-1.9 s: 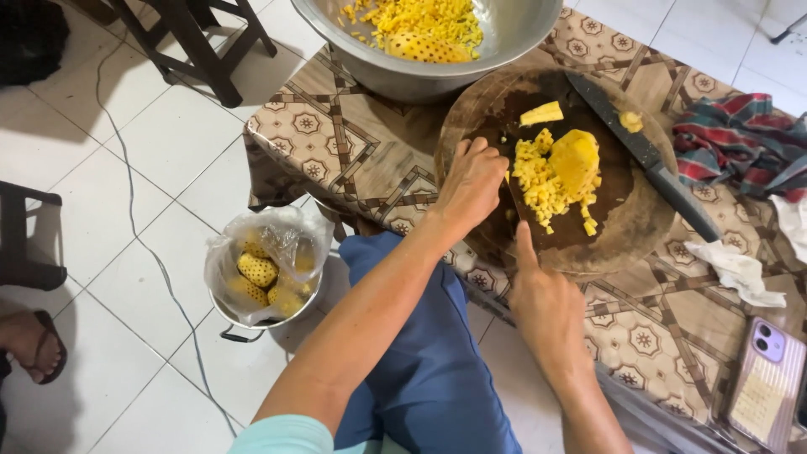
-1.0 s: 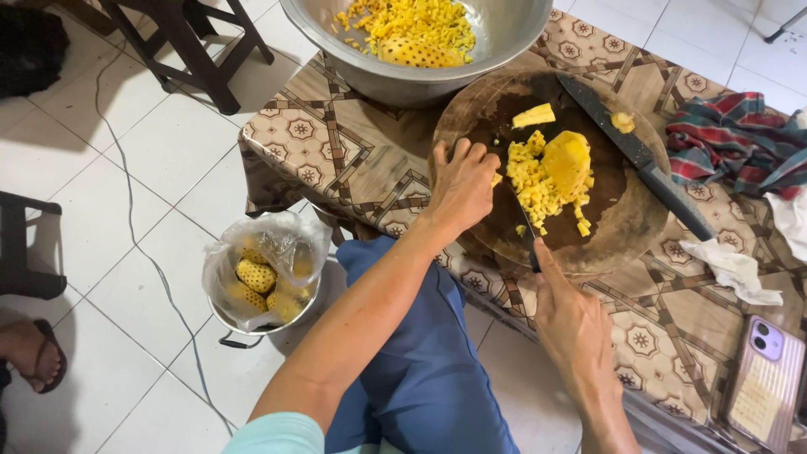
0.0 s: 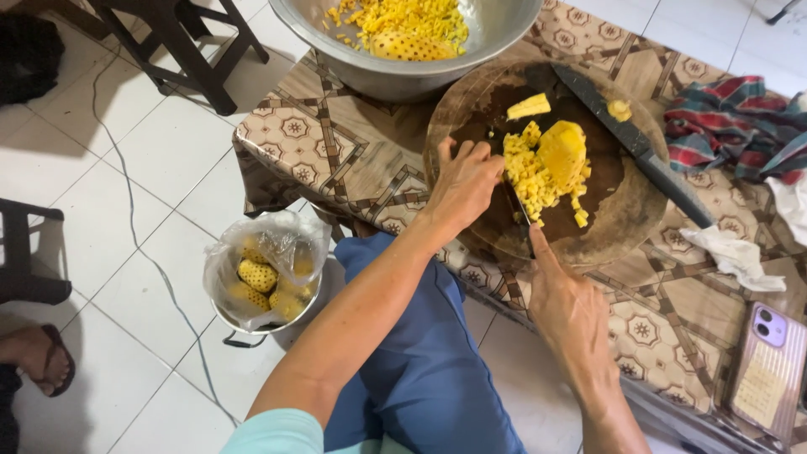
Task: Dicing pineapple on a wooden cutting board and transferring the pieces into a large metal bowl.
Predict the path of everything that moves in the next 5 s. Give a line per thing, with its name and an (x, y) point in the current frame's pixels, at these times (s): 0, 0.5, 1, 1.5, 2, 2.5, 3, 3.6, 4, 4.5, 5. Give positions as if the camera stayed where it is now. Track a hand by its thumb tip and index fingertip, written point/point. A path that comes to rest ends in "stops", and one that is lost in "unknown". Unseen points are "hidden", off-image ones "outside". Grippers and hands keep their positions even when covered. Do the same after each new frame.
small kitchen knife: (522, 214) (518, 206) (513, 192) (516, 200) (517, 210) (510, 199) (506, 194) (506, 197) (518, 208) (537, 194) (527, 183)
small pineapple chunk: hidden hidden hidden hidden hidden hidden hidden hidden hidden (536, 134) (504, 137)
left hand: (497, 183)/(494, 179) (490, 193)/(502, 176) (496, 187)/(491, 179) (479, 199)/(483, 191) (478, 195)/(481, 188) (485, 197)/(487, 182) (479, 192)/(487, 182) (475, 201)/(483, 182) (475, 186)/(483, 170) (527, 138)/(539, 134) (502, 142)/(511, 129)
right hand: (544, 270)/(533, 231) (531, 259)/(525, 214) (538, 253)/(522, 214) (541, 255)/(530, 215) (541, 264)/(529, 224) (531, 254)/(515, 215) (523, 236)/(511, 200) (527, 248)/(517, 214) (546, 252)/(534, 213) (566, 263)/(561, 216) (546, 245)/(539, 208)

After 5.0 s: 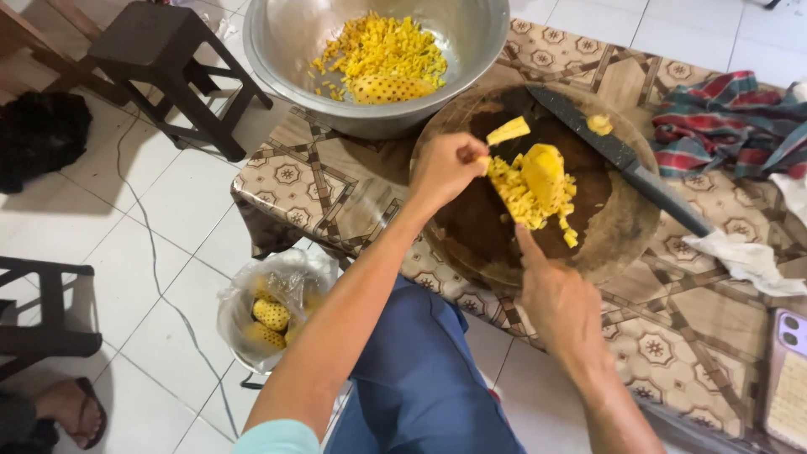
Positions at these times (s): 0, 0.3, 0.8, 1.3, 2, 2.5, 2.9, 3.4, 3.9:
small kitchen knife: (508, 209) (500, 215) (503, 221) (494, 222) (489, 221) (489, 230) (519, 248) (492, 226) (485, 225)
small pineapple chunk: (484, 164) (468, 190) (490, 191) (480, 185) hidden hidden hidden hidden hidden
left hand: (483, 169)/(490, 156) (467, 189)/(471, 177) (475, 191)/(480, 188) (469, 194)/(472, 195) (459, 212)/(464, 208) (460, 206)/(466, 204) (477, 206)/(470, 188) (468, 214)/(466, 207) (466, 217)/(471, 201)
right hand: (534, 270)/(523, 233) (523, 271)/(509, 236) (536, 282)/(522, 248) (514, 274)/(504, 242) (524, 273)/(507, 240) (518, 291)/(502, 250) (549, 308)/(543, 264) (519, 289)/(505, 250) (509, 282)/(493, 241)

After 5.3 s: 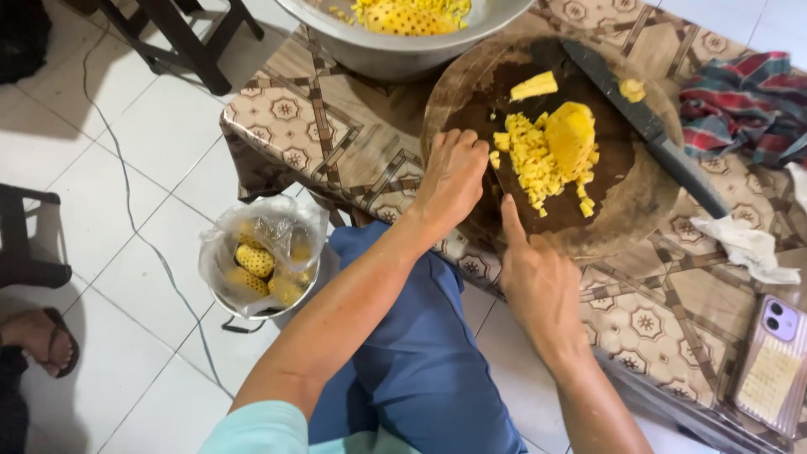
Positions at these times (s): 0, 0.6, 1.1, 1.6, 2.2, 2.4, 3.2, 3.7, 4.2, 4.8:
small kitchen knife: (501, 185) (516, 203) (531, 207) (509, 187) (511, 184) (504, 180) (530, 213) (522, 201) stops
small pineapple chunk: (494, 159) (499, 160) (493, 161) (487, 163) hidden hidden hidden hidden hidden (478, 144)
left hand: (470, 176)/(479, 164) (490, 149)/(498, 148) (489, 156)/(492, 157) (475, 164)/(473, 170) (478, 170)/(483, 170) (476, 171)/(483, 170) (482, 160)/(498, 161) (487, 190)/(495, 178) (482, 187)/(489, 181) (478, 195)/(491, 178)
right hand: (520, 246)/(509, 201) (540, 261)/(525, 222) (561, 265)/(547, 229) (534, 247)/(520, 210) (536, 248)/(525, 205) (525, 241)/(513, 200) (561, 277)/(553, 224) (546, 264)/(527, 216) (553, 269)/(536, 224) (543, 265)/(526, 215)

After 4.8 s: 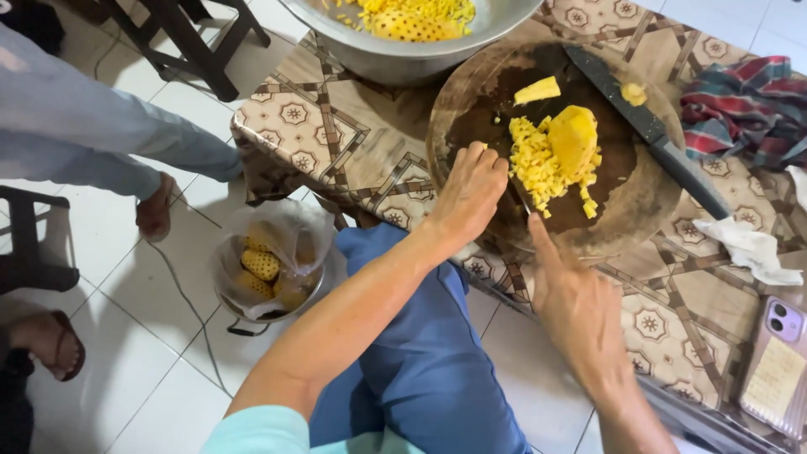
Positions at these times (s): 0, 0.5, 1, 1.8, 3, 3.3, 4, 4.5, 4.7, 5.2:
small kitchen knife: (523, 199) (521, 198) (526, 215) (515, 187) (511, 182) (509, 179) (508, 189) (530, 174) (552, 176) (545, 182)
small pineapple chunk: (483, 146) (484, 148) (484, 148) hidden (490, 157) (496, 158) (494, 161) hidden hidden hidden
left hand: (483, 197)/(495, 180) (477, 198)/(489, 184) (481, 185)/(488, 178) (482, 178)/(489, 170) (470, 180)/(477, 167) (473, 185)/(483, 167) (472, 186)/(478, 165) (491, 146)/(505, 132) (508, 128)/(525, 121) (527, 128)/(540, 129)
right hand: (548, 263)/(531, 215) (550, 260)/(532, 216) (551, 268)/(535, 222) (540, 253)/(523, 207) (536, 247)/(522, 201) (534, 240)/(518, 198) (528, 250)/(514, 202) (549, 232)/(538, 197) (570, 235)/(561, 192) (568, 253)/(569, 206)

